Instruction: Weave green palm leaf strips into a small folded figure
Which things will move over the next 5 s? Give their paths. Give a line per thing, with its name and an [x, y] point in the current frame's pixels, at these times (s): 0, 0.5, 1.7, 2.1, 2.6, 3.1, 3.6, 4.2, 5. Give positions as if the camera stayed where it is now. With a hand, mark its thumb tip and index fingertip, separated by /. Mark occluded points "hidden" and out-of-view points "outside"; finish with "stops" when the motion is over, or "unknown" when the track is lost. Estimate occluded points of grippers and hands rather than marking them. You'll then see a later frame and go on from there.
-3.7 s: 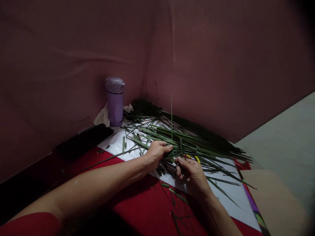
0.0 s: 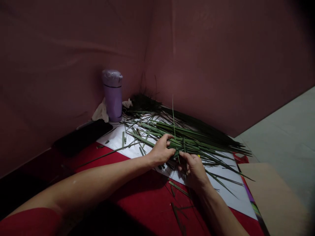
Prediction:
left hand: [176, 152]/[176, 139] [177, 153]/[177, 140] [180, 152]/[177, 146] [181, 155]/[179, 148] [182, 156]/[180, 147] [181, 154]/[179, 147] [181, 157]/[178, 147] [177, 148]/[174, 144] [175, 147]/[171, 144]
right hand: [180, 151]/[181, 157] [180, 152]/[180, 154] [180, 151]/[178, 147] [180, 152]/[178, 148] [181, 151]/[178, 148] [181, 151]/[182, 158] [180, 151]/[179, 158] [187, 150]/[188, 149] [181, 157]/[180, 156]

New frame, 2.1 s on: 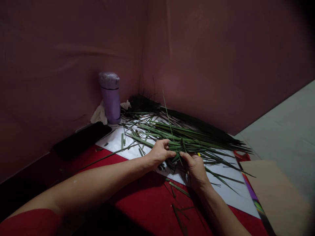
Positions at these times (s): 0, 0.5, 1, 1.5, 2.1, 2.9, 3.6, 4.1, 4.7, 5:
woven green palm leaf figure: [177, 155] [177, 155] [177, 154] [175, 152] [172, 150] [171, 149] [165, 140] [165, 140] [162, 135] [164, 135]
left hand: [180, 155]/[178, 148] [182, 155]/[179, 146] [181, 153]/[178, 147] [181, 157]/[177, 146] [177, 148]/[173, 144] [174, 147]/[171, 143] [168, 138]/[163, 136] [168, 139]/[164, 135] [165, 133]/[159, 128] [167, 134]/[160, 128]
right hand: [180, 151]/[178, 148] [180, 151]/[178, 148] [181, 150]/[182, 158] [179, 150]/[179, 158] [186, 150]/[187, 148] [181, 156]/[179, 156] [187, 165]/[183, 164] [203, 187]/[198, 188] [194, 192]/[196, 174] [188, 167]/[188, 160]

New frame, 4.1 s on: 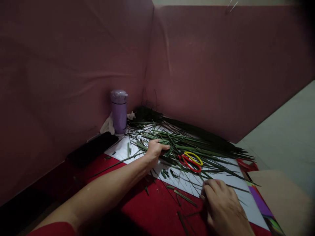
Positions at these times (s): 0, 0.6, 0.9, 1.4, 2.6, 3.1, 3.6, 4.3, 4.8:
woven green palm leaf figure: [168, 148] [166, 143] [168, 144] [169, 144] [174, 154] [176, 157] [178, 160] [178, 165] [175, 166]
thin palm leaf rib strip: hidden hidden hidden [197, 159] [199, 144] [199, 148] [199, 150] [196, 152] [193, 153]
left hand: [172, 147]/[167, 144] [169, 142]/[163, 137] [170, 143]/[163, 137] [170, 143]/[165, 139] [178, 153]/[173, 148] [180, 157]/[175, 150] [181, 161]/[175, 154] [181, 155]/[183, 149] [178, 159]/[175, 157]
right hand: [207, 194]/[203, 196] [198, 197]/[200, 181] [191, 173]/[191, 167] [195, 155]/[197, 155] [194, 147]/[193, 151] [190, 150]/[191, 152] [187, 152]/[189, 152] [185, 157]/[186, 157] [180, 158]/[185, 162]

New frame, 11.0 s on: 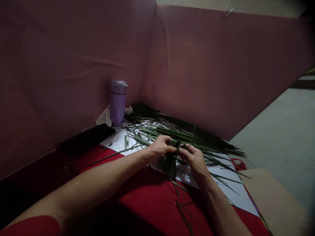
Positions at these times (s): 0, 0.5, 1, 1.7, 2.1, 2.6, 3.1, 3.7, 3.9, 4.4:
right hand: [180, 148]/[181, 150] [178, 149]/[180, 152] [178, 148]/[180, 152] [179, 150]/[180, 153] [179, 149]/[181, 152] [179, 149]/[181, 152] [180, 148]/[183, 152] [180, 149]/[182, 152] [180, 148]/[182, 152] [188, 142]/[183, 143]

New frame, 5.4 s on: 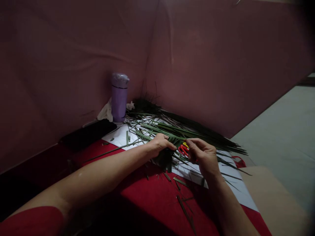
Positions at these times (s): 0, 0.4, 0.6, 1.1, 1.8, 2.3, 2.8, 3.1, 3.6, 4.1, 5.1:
thin palm leaf rib strip: [190, 142] [181, 146] [180, 146] [181, 146] [181, 145] [181, 145] [182, 145] [180, 145] hidden hidden hidden
left hand: [177, 150]/[175, 146] [175, 147]/[174, 143] [174, 146]/[173, 143] [174, 145]/[171, 143] [174, 142]/[172, 142] [173, 144]/[173, 142] [176, 145]/[177, 142] [177, 146]/[178, 142] [178, 148]/[178, 143] [175, 144]/[176, 141] [176, 147]/[178, 143]
right hand: [188, 141]/[186, 142] [180, 146]/[179, 147] [181, 147]/[180, 148] [182, 147]/[180, 148] [182, 145]/[182, 147] [181, 145]/[182, 147] [183, 144]/[185, 148] [180, 144]/[183, 149] [179, 144]/[183, 149] [179, 144]/[184, 151] [179, 145]/[180, 147]

